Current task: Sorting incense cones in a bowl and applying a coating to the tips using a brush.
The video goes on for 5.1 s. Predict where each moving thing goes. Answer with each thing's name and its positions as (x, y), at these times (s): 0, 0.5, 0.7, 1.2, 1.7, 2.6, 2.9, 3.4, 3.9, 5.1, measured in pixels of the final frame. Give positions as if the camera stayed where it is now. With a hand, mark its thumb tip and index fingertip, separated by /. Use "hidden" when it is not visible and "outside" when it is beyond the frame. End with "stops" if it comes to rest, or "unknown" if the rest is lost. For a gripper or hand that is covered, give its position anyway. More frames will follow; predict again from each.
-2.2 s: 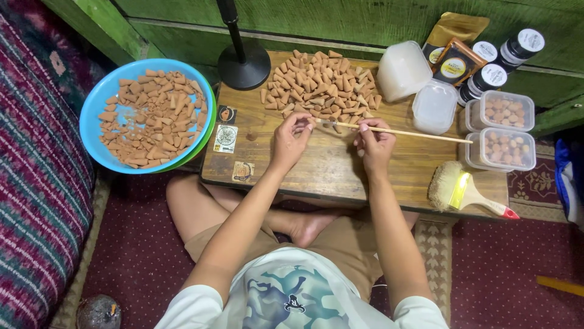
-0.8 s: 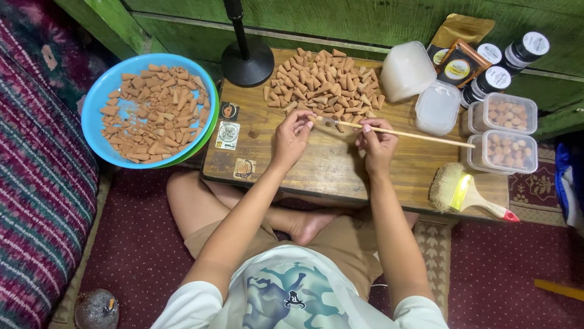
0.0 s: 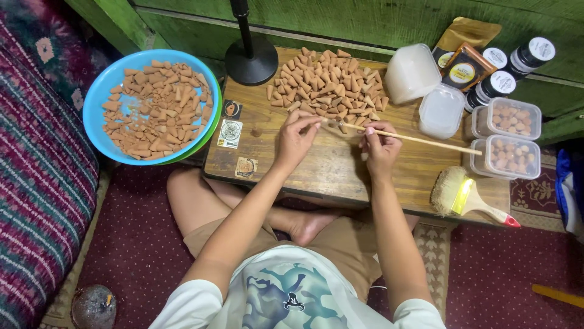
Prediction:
thin long wooden paintbrush: (404, 137) (402, 137) (400, 136) (398, 134) (369, 138) (342, 132) (349, 131) (351, 131) (398, 136) (404, 134)
brown incense cone: (322, 120) (321, 119) (318, 122) (310, 120) (289, 127) (247, 142) (249, 142) (248, 143) (254, 143) (254, 143)
brown incense cone: hidden hidden hidden hidden hidden hidden hidden hidden (298, 121) (320, 120)
left hand: (318, 127)/(321, 121) (316, 128)/(318, 117) (315, 130)/(316, 120) (306, 127)/(301, 120) (293, 129)/(283, 127) (250, 145)/(246, 137) (254, 145)/(247, 137) (256, 146)/(247, 135) (307, 133)/(302, 121) (316, 126)/(317, 118)
right hand: (370, 128)/(368, 125) (368, 126)/(366, 124) (368, 129)/(366, 126) (367, 125)/(364, 124) (343, 131)/(340, 131) (313, 126)/(311, 126) (320, 125)/(318, 124) (322, 124)/(321, 123) (370, 123)/(366, 121) (370, 126)/(368, 124)

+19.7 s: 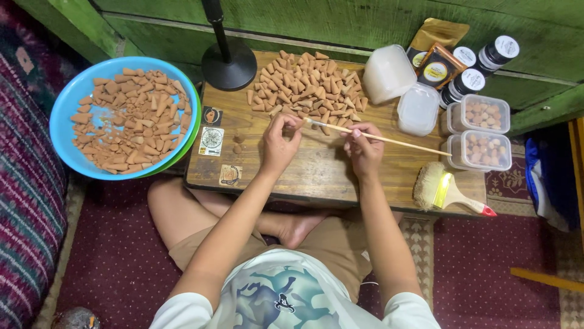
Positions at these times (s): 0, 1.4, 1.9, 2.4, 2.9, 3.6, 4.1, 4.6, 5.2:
left hand: (301, 129)/(296, 126) (301, 128)/(302, 120) stops

